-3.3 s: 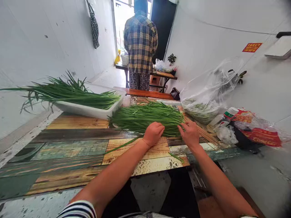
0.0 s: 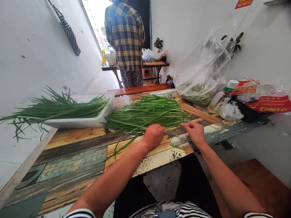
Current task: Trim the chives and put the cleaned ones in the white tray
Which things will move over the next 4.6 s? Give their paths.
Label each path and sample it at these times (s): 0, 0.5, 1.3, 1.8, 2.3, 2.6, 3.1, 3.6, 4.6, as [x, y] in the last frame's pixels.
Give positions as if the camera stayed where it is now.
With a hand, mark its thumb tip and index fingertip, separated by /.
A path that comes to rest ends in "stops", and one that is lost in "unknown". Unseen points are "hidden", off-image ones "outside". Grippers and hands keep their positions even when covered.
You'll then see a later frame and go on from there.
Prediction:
bunch of green chives: [140, 133] [138, 132] [140, 131] [142, 128] [142, 128] [143, 128] [142, 128] [143, 128] [138, 125]
left hand: [166, 130]/[164, 131] [163, 128]/[162, 127] [166, 131]/[165, 133] [166, 131]/[167, 132] [163, 131]/[167, 132] [164, 131]/[167, 133] [165, 131]/[167, 133] [171, 135]/[167, 135] [160, 127]/[164, 120]
right hand: [181, 123]/[184, 129] [177, 117]/[176, 117] [188, 124]/[189, 128] [174, 127]/[181, 132] [179, 127]/[178, 126] [179, 128]/[177, 128] [184, 127]/[183, 129] [179, 124]/[181, 131] [177, 114]/[177, 115]

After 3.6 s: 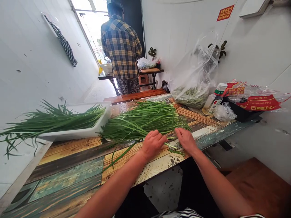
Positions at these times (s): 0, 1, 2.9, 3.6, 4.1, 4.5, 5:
left hand: [168, 140]/[164, 140] [157, 133]/[161, 125] unknown
right hand: [176, 128]/[178, 135] [172, 119]/[172, 120] [174, 123]/[174, 121] [170, 132]/[168, 133] [175, 133]/[169, 127] [182, 128]/[180, 125] [173, 138]/[169, 138]

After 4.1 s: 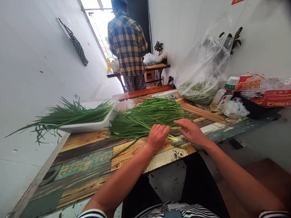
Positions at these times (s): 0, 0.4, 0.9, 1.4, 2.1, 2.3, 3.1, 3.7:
right hand: [179, 129]/[173, 123] [187, 124]/[184, 121] [177, 133]/[173, 134] [183, 121]/[182, 123] [175, 132]/[173, 132] [179, 133]/[178, 134] [179, 122]/[179, 124] [180, 125]/[180, 126]

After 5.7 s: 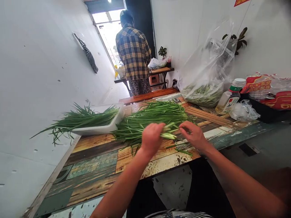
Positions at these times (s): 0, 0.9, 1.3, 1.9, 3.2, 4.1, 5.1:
bunch of green chives: [139, 133] [149, 136] [149, 137] [150, 140] [145, 137] [147, 137] [149, 137]
left hand: [162, 132]/[163, 128] [171, 139]/[174, 137] [171, 141]/[175, 137] [174, 145]/[175, 147] [164, 137]/[169, 137] [169, 139]/[173, 135] [174, 141]/[176, 141]
right hand: [181, 129]/[179, 130] [181, 131]/[180, 132] [187, 129]/[184, 128] [178, 129]/[175, 130] [182, 125]/[180, 126] [182, 124]/[181, 122] [183, 142]/[186, 144]

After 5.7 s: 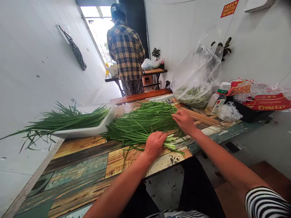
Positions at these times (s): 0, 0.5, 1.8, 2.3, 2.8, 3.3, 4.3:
right hand: [174, 117]/[172, 116] [170, 135]/[167, 135] [176, 122]/[176, 122] [179, 121]/[180, 123] [178, 136]/[176, 136] [175, 137]/[171, 138] [173, 133]/[172, 137]

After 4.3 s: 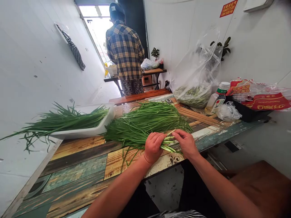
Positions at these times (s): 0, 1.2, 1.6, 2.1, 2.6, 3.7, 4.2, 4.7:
bunch of green chives: [140, 138] [140, 137] [139, 138] [139, 137] [138, 137] [131, 127] [86, 115] outside
left hand: [167, 142]/[168, 137] [165, 138]/[167, 134] [165, 137]/[166, 131] [166, 138]/[169, 135] [164, 138]/[166, 135] [146, 122]/[147, 121] [28, 86]/[38, 94] outside
right hand: [172, 133]/[172, 137] [178, 116]/[178, 118] [176, 128]/[173, 127] [191, 126]/[187, 125] [185, 126]/[188, 132] [156, 128]/[154, 129] [156, 132]/[156, 134] [155, 132]/[157, 135]

